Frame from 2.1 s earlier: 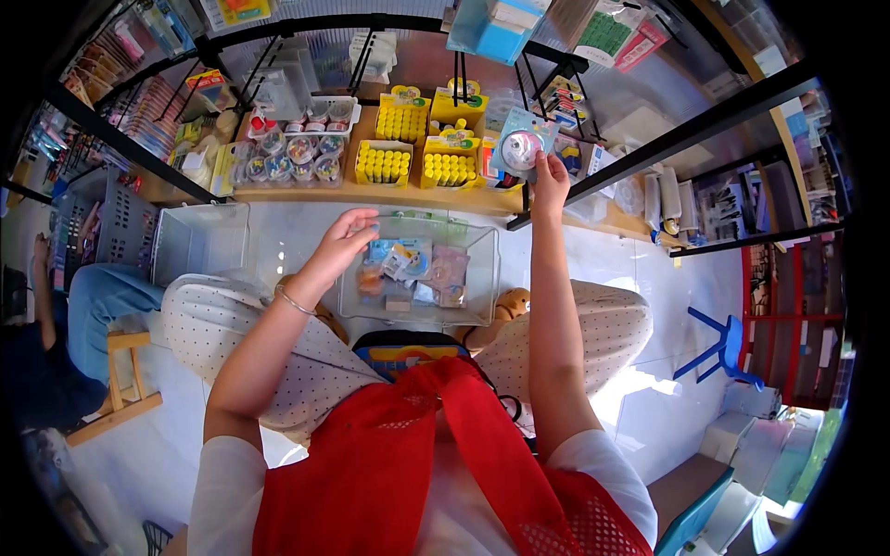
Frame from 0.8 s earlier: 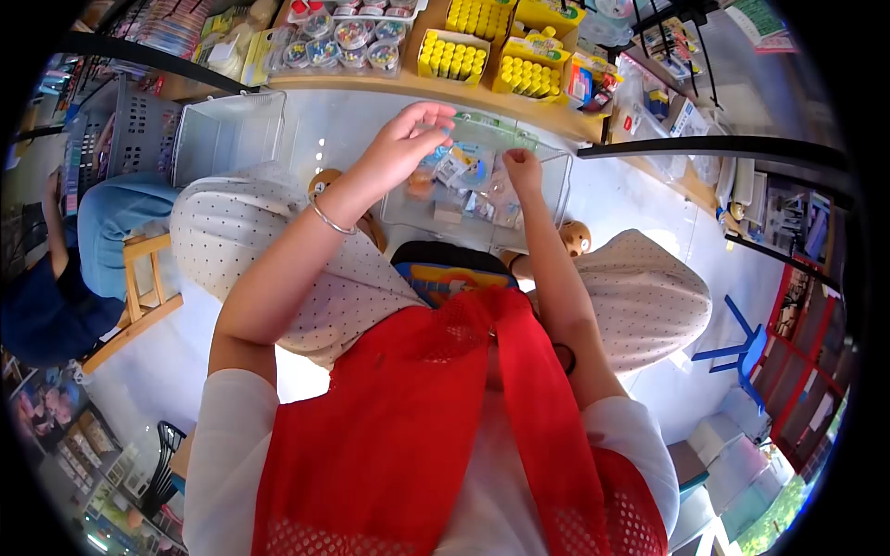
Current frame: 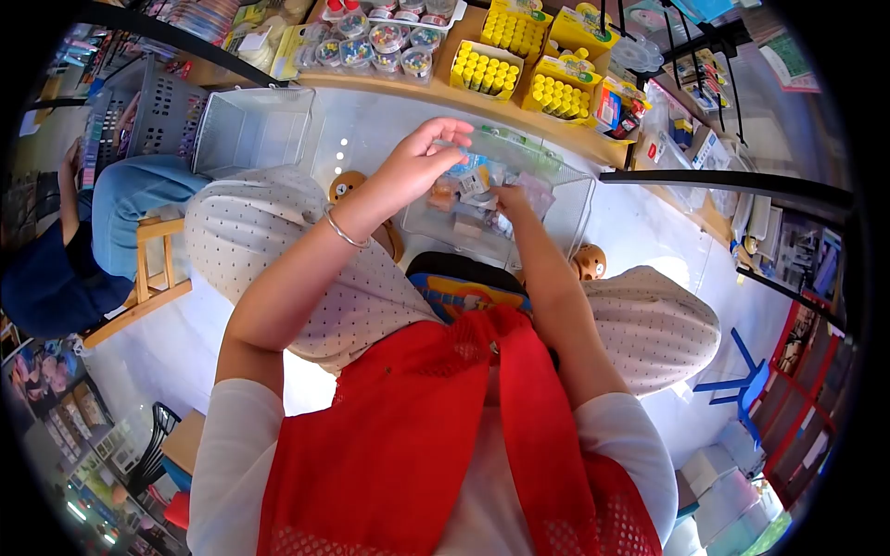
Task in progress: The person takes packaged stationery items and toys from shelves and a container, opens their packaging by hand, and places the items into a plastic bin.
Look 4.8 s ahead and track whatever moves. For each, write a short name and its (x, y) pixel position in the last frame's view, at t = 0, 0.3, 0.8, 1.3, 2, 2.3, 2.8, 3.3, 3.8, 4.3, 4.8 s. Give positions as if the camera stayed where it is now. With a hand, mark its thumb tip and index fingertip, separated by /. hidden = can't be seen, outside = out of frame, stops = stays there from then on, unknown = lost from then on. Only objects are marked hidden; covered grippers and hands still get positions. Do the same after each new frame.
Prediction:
pale carded pack with round green cartoon item: (528, 193) (532, 195) (652, 126) (662, 111) (639, 57) (645, 35) stops
lilac carded pack with pink paw-shaped item: (525, 202) (525, 202) (525, 202) (525, 202) (525, 202) (525, 202) (524, 198) (521, 191) (513, 144) (511, 147) (516, 143)
left hand: (460, 151)/(471, 129) (463, 148)/(474, 128) (480, 162)/(491, 141) (477, 164)/(490, 143) (481, 164)/(492, 141) (471, 156)/(484, 136) (459, 153)/(472, 134) (475, 175)/(486, 155) (484, 164)/(487, 162) stops
right hand: (487, 185)/(492, 188) (492, 186)/(499, 185) (674, 140)/(676, 135) (681, 123)/(683, 122) (641, 66)/(645, 68) (541, 175)/(542, 168) (520, 217)/(542, 201) (534, 206)/(537, 201) (549, 178)/(544, 161) stops

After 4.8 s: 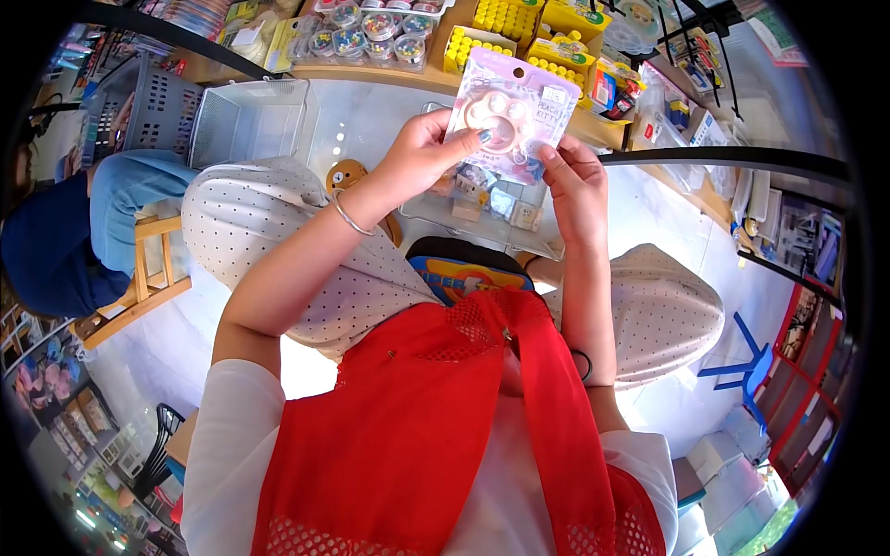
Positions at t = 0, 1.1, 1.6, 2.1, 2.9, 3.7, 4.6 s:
lilac carded pack with pink paw-shaped item: (510, 117) (508, 111) (521, 104) (522, 99) (515, 103) (476, 148) (467, 179)
left hand: (479, 136)/(484, 135) (476, 136)/(484, 132) (467, 117)/(477, 125) (465, 119)/(480, 123) (464, 124)/(473, 125) (460, 147)/(455, 154) (451, 195)/(451, 193)
right hand: (548, 149)/(542, 132) (546, 143)/(534, 131) (548, 142)/(537, 135) (550, 141)/(539, 135) (539, 147)/(531, 139) (715, 280)/(722, 291) (641, 403)/(641, 401)

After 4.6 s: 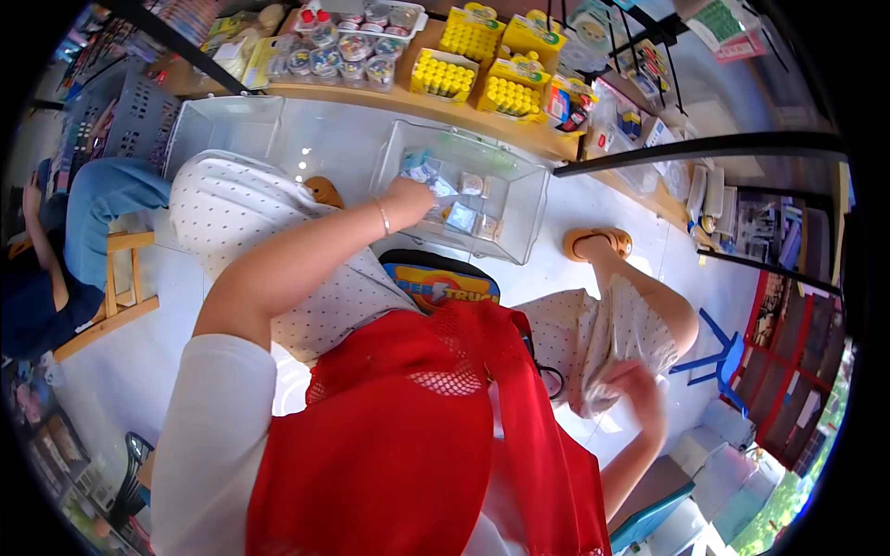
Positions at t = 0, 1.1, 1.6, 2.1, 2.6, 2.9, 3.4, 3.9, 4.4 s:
lilac carded pack with pink paw-shaped item: (434, 186) (458, 182) (460, 179) (440, 172) (429, 164) (447, 177) (425, 140) (436, 155) (438, 157)
left hand: (418, 204)/(418, 203) (431, 189)/(437, 184) (431, 186)/(445, 177) (428, 190)/(428, 187) (420, 188)/(419, 187) (420, 187)/(420, 185) (398, 154)/(395, 150) (404, 162)/(404, 163) (405, 164)/(406, 165)
right hand: (620, 380)/(619, 378) (710, 298)/(699, 307) (708, 301)/(698, 308) (711, 304)/(698, 312) (710, 294)/(700, 301) (711, 298)/(701, 303) (709, 297)/(696, 296) (710, 300)/(693, 293) (718, 310)/(697, 304)

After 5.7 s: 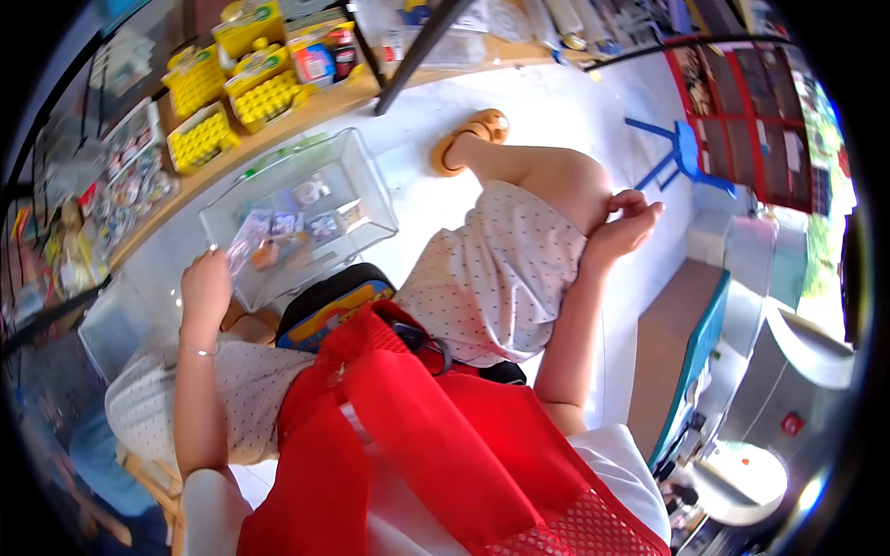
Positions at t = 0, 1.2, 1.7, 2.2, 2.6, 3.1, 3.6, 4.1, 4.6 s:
lilac carded pack with pink paw-shaped item: (248, 240) (250, 261) (252, 277) (250, 266) (248, 255) (257, 246) (260, 259) stops
red and blue glue packs: (324, 58) (324, 58) (324, 58) (324, 58) (324, 58) (322, 51) (322, 48) (333, 40) (341, 37)
left hand: (221, 265)/(222, 264) (230, 276)/(224, 278) (234, 286)/(229, 289) (234, 276)/(228, 281) (228, 276)/(228, 275) (245, 283)/(246, 282) stops
right hand: (664, 208)/(615, 205) (470, 240)/(475, 234) (497, 208)/(494, 204) (504, 181)/(506, 176) (503, 177)/(500, 174) (308, 71)/(327, 67) (307, 70)/(330, 66) (339, 52)/(344, 44) (308, 59)/(300, 61)

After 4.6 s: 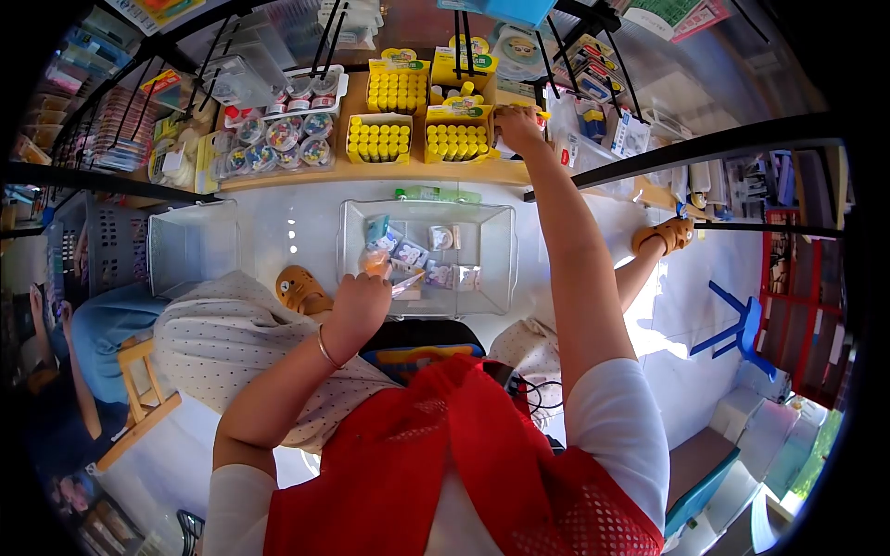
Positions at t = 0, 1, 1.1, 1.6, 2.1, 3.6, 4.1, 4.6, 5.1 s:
lilac carded pack with pink paw-shaped item: (405, 284) (405, 283) (403, 282) (405, 208) (400, 205) (400, 296) (397, 263) (383, 256) (377, 250)
red and blue glue packs: (537, 122) hidden hidden (517, 140) stops
slim white pen-like tool: hidden hidden hidden (512, 189) (457, 222) (466, 205) (482, 226) (374, 257) (372, 284)
left hand: (381, 296)/(378, 299) (381, 296)/(380, 300) (380, 294)/(378, 297) (373, 228)/(380, 228) (360, 240)/(369, 226) (359, 311)/(348, 235) (364, 287)/(370, 255) (353, 283)/(356, 250) (343, 276)/(346, 242)
right hand: (503, 127)/(494, 123) (504, 121)/(501, 118) (509, 120)/(506, 117) (542, 204)/(531, 189) (480, 253)/(483, 234) (480, 247)/(475, 219) (504, 267)/(500, 239) (404, 295)/(398, 275) (404, 309)/(392, 283)

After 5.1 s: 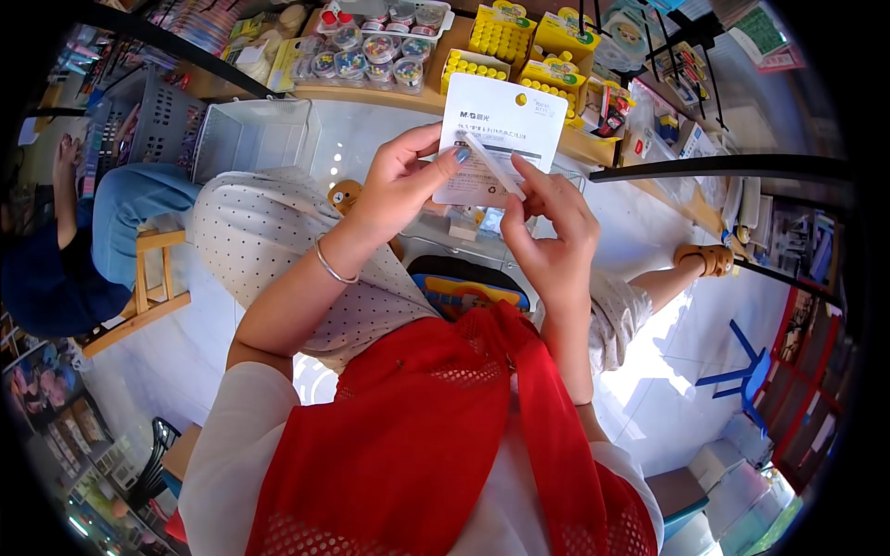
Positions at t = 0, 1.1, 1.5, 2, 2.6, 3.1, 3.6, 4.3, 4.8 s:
slim white pen-like tool: (494, 165) (538, 151) (519, 150) (525, 150) (521, 154) (533, 149) (534, 163) (543, 151) (539, 158)
right hand: (515, 200)/(518, 167) (541, 175)/(550, 148) (527, 178)/(532, 150) (531, 175)/(537, 146) (530, 181)/(535, 152) (537, 177)/(543, 151) (540, 182)/(546, 156) (549, 175)/(558, 151) (547, 180)/(556, 157)

